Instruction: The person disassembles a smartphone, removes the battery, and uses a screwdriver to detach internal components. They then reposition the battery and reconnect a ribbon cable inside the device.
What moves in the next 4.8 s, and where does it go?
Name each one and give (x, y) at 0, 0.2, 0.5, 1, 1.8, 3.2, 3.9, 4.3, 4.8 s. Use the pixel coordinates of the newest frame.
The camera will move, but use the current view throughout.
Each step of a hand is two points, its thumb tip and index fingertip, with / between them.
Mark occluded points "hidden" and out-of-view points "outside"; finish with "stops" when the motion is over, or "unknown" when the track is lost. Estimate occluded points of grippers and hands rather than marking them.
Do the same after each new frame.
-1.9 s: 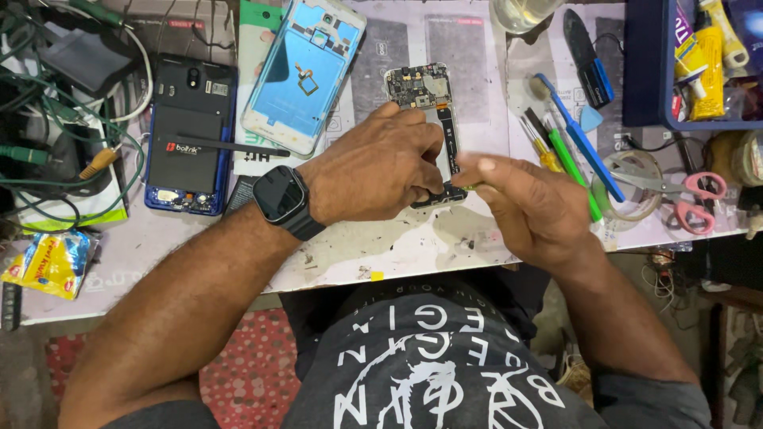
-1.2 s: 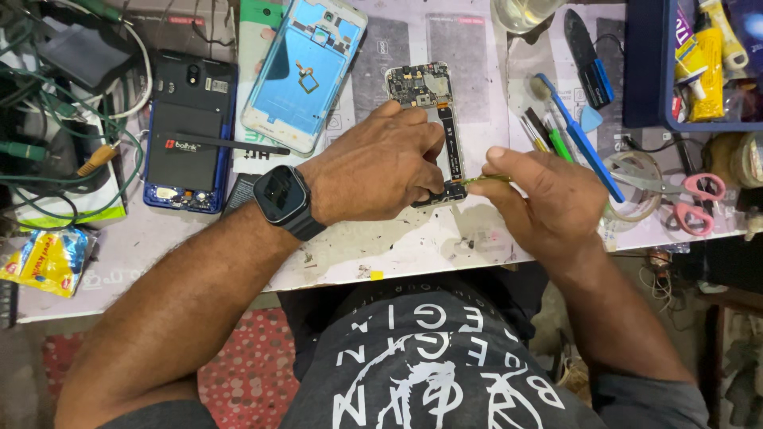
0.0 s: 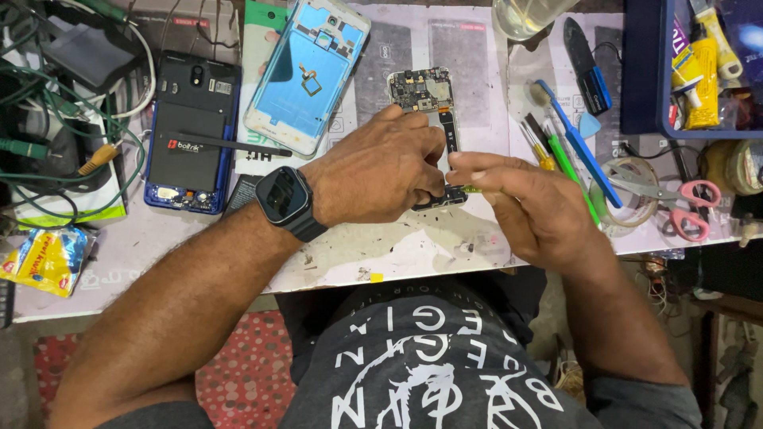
yellow-green precision screwdriver: (477, 188) (499, 186) (493, 187) (500, 188) (502, 192) (546, 66) (359, 68) (365, 68) (490, 105)
left hand: (428, 203)/(442, 196) (427, 206)/(439, 200) (425, 203)/(438, 197) (429, 204)/(439, 197) (430, 209)/(438, 206) outside outside outside (382, 130)/(382, 116)
right hand: (488, 187)/(482, 172) (473, 186)/(485, 153) (481, 188)/(482, 158) (482, 183)/(482, 163) (485, 186)/(505, 164) (541, 52)/(591, 7) (344, 69)/(352, 6) (351, 67)/(361, 4) (472, 103)/(516, 57)

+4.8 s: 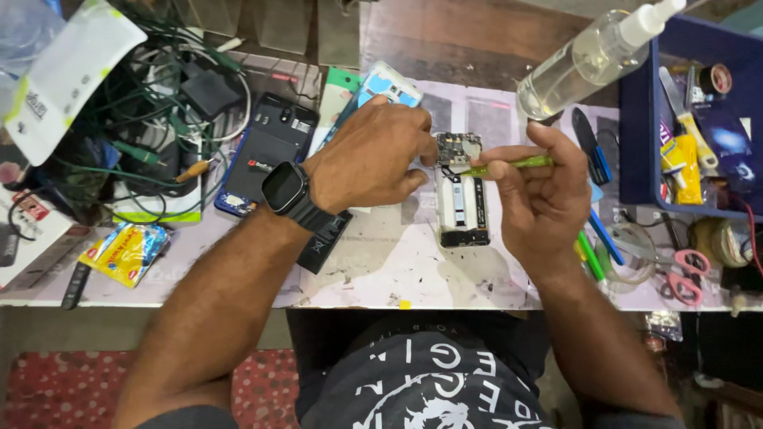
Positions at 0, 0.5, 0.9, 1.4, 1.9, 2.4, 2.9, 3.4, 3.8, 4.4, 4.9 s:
yellow-green precision screwdriver: (510, 166) (501, 173) (524, 174) (533, 165) (551, 178) (549, 195) (547, 189) (545, 190) (544, 184) (542, 181) (548, 213)
left hand: (421, 179)/(422, 168) (439, 188)/(433, 184) (442, 178)/(437, 176) (446, 179)/(440, 169) (456, 176)/(447, 167) (461, 183)/(454, 172) (463, 185)/(458, 175) (465, 178)/(460, 173) (465, 175)/(462, 170) (464, 179)/(459, 167) (445, 205)/(447, 178)
right hand: (495, 164)/(531, 134) (485, 175)/(521, 141) (515, 172)/(557, 147) (526, 161)/(561, 137) (551, 174)/(597, 155) (545, 191)/(603, 179) (544, 186)/(605, 168) (535, 184)/(593, 168) (534, 180)/(589, 164) (533, 177)/(588, 161) (544, 208)/(595, 190)

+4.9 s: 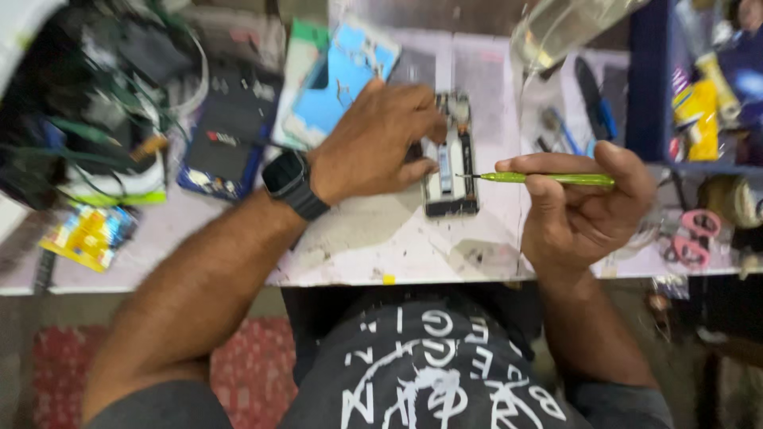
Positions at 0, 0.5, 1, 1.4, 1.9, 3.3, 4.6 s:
yellow-green precision screwdriver: (544, 179) (512, 220) (526, 203) (527, 206) (497, 215) (483, 216) (482, 215)
left hand: (433, 171)/(434, 141) (426, 195)/(431, 151) (426, 197)/(433, 149) stops
right hand: (540, 173)/(599, 151) (509, 214)/(549, 196) (517, 197)/(564, 176) (521, 202)/(568, 178) (491, 216)/(531, 188) (476, 213)/(510, 188) (477, 210)/(509, 186)

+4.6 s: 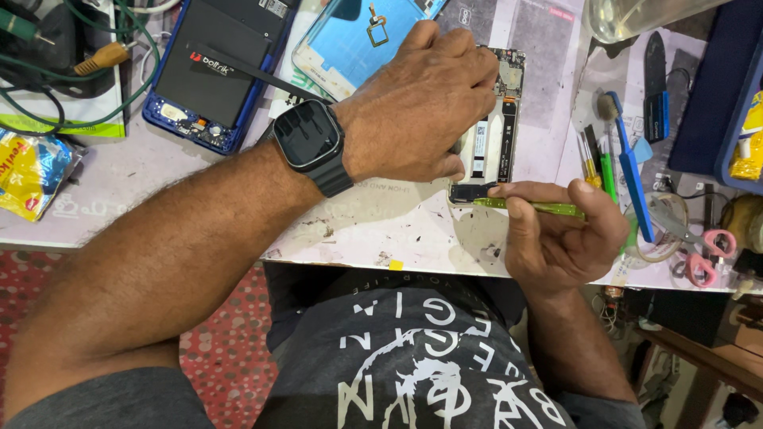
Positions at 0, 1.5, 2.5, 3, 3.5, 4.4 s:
yellow-green precision screwdriver: (529, 206) (528, 203) (526, 200) (525, 201) (526, 202) (574, 175)
left hand: (452, 170)/(473, 106) (447, 182)/(470, 104) (443, 171)/(472, 101) (439, 172)/(468, 107) (440, 179)/(467, 107) (463, 156)/(485, 122)
right hand: (518, 195)/(582, 182) (518, 193)/(581, 180) (513, 194)/(576, 174) (513, 195)/(574, 177) (512, 194)/(573, 178) (588, 171)/(632, 146)

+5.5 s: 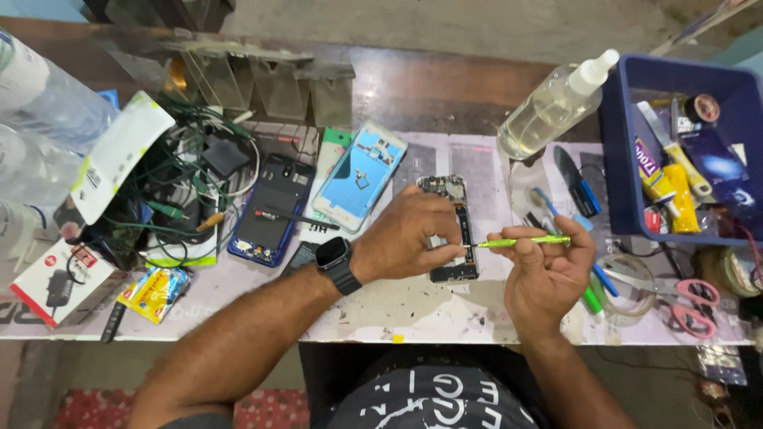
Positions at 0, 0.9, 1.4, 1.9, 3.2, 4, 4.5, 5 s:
yellow-green precision screwdriver: (522, 241) (535, 244) (524, 244) (528, 244) (522, 248) (514, 265) (492, 281) (473, 285)
left hand: (458, 253)/(447, 249) (456, 247)/(456, 239) (456, 249)/(456, 244) (458, 246)/(454, 241) (455, 245)/(450, 242) (435, 255)/(434, 236) (433, 266)/(431, 250) (436, 272)/(431, 248)
right hand: (526, 241)/(559, 215) (542, 244)/(573, 223) (529, 244)/(558, 224) (528, 244)/(561, 225) (521, 248)/(554, 234) (516, 265)/(546, 255) (499, 283)/(522, 262) (479, 289)/(495, 263)

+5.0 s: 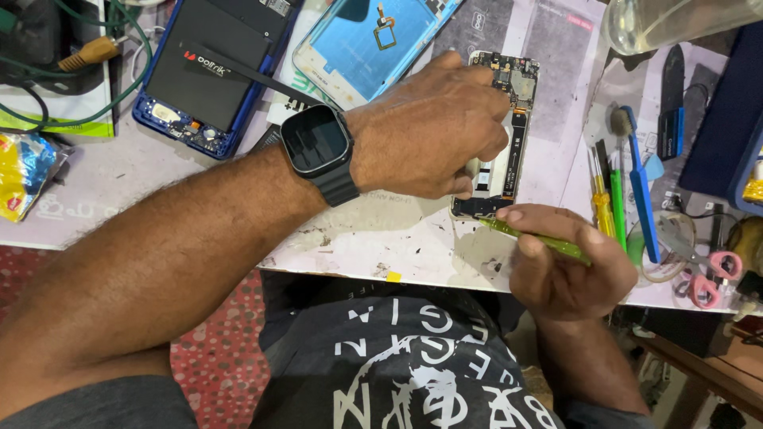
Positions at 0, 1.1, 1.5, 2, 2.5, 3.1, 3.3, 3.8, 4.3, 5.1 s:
yellow-green precision screwdriver: (536, 238) (514, 235) (517, 234) (506, 228) (494, 226) (498, 233) (501, 232) (504, 217) (506, 226) hidden
left hand: (465, 195)/(469, 161) (466, 190)/(467, 159) (467, 192)/(467, 158) (462, 188)/(471, 160) (466, 186)/(488, 159) (459, 183)/(485, 155) (460, 183)/(485, 155) (466, 183)/(483, 157) (459, 186)/(485, 155) (459, 178)/(483, 152)
right hand: (535, 241)/(594, 225) (508, 235)/(555, 219) (507, 231)/(553, 214) (501, 229)/(529, 207) (491, 221)/(516, 209) (495, 237)/(509, 219) (499, 227)/(522, 211) (490, 230)/(522, 202) (486, 228)/(520, 206) (489, 229)/(515, 212)

